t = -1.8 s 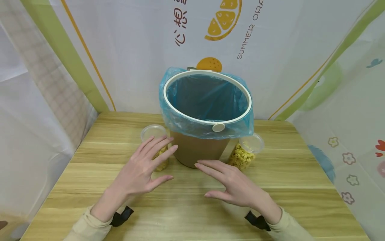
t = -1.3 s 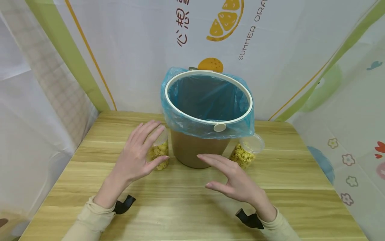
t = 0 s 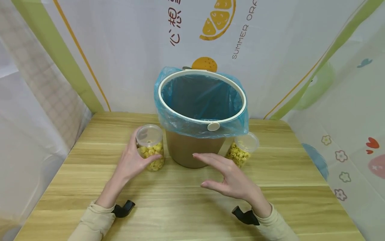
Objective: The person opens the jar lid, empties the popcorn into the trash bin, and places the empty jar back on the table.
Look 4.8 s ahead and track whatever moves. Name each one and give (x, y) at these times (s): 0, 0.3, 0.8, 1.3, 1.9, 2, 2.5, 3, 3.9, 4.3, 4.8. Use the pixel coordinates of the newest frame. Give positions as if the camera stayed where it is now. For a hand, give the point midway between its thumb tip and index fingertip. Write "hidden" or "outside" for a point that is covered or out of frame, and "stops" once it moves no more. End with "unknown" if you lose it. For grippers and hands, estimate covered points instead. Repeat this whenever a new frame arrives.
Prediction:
clear plastic jar: (152, 149) (152, 149) (152, 150) (160, 154) (187, 165) (189, 166) (197, 168) (194, 168) (193, 168) (191, 166) (189, 164)
clear round jar lid: (149, 135) (149, 135) (153, 137) (165, 144) (196, 158) (201, 160) (214, 162) (220, 166) stops
left hand: (148, 141) (148, 143) (149, 145) (159, 149) (182, 158) (186, 158) (195, 163) (196, 164) (197, 165) (197, 165) (196, 162)
right hand: (194, 171) (196, 170) (199, 167) (202, 164) (209, 162) (211, 161) (217, 160) (210, 163) (209, 166) (212, 161) (211, 165)

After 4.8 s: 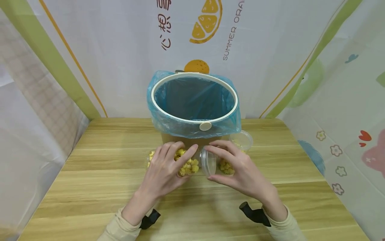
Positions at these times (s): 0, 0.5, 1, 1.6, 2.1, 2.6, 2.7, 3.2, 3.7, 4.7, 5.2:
clear plastic jar: (180, 163) (179, 162) (179, 162) (180, 162) (179, 160) (180, 161) (180, 161) (179, 160) (179, 161) (173, 158) (167, 155)
clear round jar lid: (208, 162) (208, 159) (208, 160) (209, 160) (208, 159) (210, 159) (210, 159) (208, 160) (216, 157) (214, 165) (209, 175)
left hand: (191, 162) (191, 163) (191, 163) (192, 164) (191, 162) (192, 163) (192, 163) (191, 162) (190, 161) (176, 153) (169, 149)
right hand: (204, 164) (209, 156) (203, 162) (207, 157) (203, 162) (208, 156) (206, 157) (204, 162) (213, 157) (210, 164) (201, 177)

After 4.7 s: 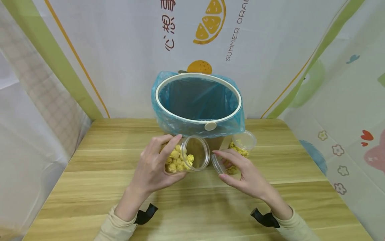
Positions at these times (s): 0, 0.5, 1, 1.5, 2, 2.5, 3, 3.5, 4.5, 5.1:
clear plastic jar: (179, 158) (173, 155) (170, 153) (167, 151) (167, 151) (167, 151) (167, 151) (166, 151) (165, 148) (155, 140)
clear round jar lid: (219, 165) (214, 175) (208, 186) (205, 192) (205, 194) stops
left hand: (181, 153) (175, 149) (171, 148) (168, 147) (168, 147) (168, 146) (167, 146) (167, 146) (165, 144) (158, 135)
right hand: (214, 164) (206, 177) (201, 187) (197, 194) (197, 197) (196, 195) (200, 180) (216, 160) (240, 122) (242, 109)

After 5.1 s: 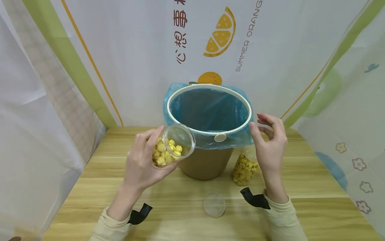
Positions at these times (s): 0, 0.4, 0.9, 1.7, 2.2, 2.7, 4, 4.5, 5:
clear plastic jar: (166, 149) (157, 143) (146, 129) (154, 101) (164, 97) (166, 94) (172, 93) (174, 91) (174, 90)
left hand: (169, 145) (160, 138) (150, 123) (162, 98) (174, 94) (180, 93) (186, 97) (187, 96) (187, 94)
right hand: (252, 119) (253, 116) (249, 116) (244, 118) stops

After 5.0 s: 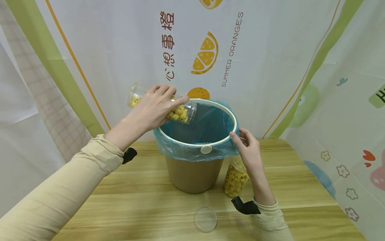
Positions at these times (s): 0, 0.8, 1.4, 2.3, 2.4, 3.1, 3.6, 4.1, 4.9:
clear plastic jar: (162, 104) (163, 100) (165, 97) (169, 98) (169, 98) (173, 99) (172, 98) (152, 103) (129, 124)
left hand: (174, 107) (178, 102) (178, 102) (179, 103) (180, 104) (180, 108) (179, 109) (168, 106) (129, 118)

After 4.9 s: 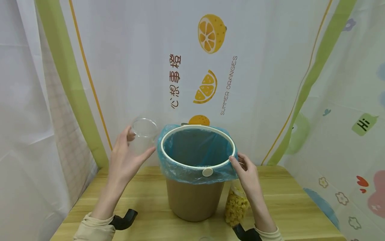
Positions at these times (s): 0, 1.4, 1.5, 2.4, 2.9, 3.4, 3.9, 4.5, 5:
clear plastic jar: (140, 142) (142, 180) (143, 180) (145, 180) stops
lidded clear jar of popcorn: (237, 204) (237, 204) (237, 204) (237, 204) (237, 204) (235, 197) (238, 199) (228, 208) (206, 218)
left hand: (139, 137) (139, 174) (140, 175) (140, 174) (139, 171) (140, 166) (146, 165) (163, 181) (190, 204)
right hand: (229, 155) (231, 155) (231, 155) (233, 154) (237, 165) (231, 177) (234, 179) (227, 188) (213, 196)

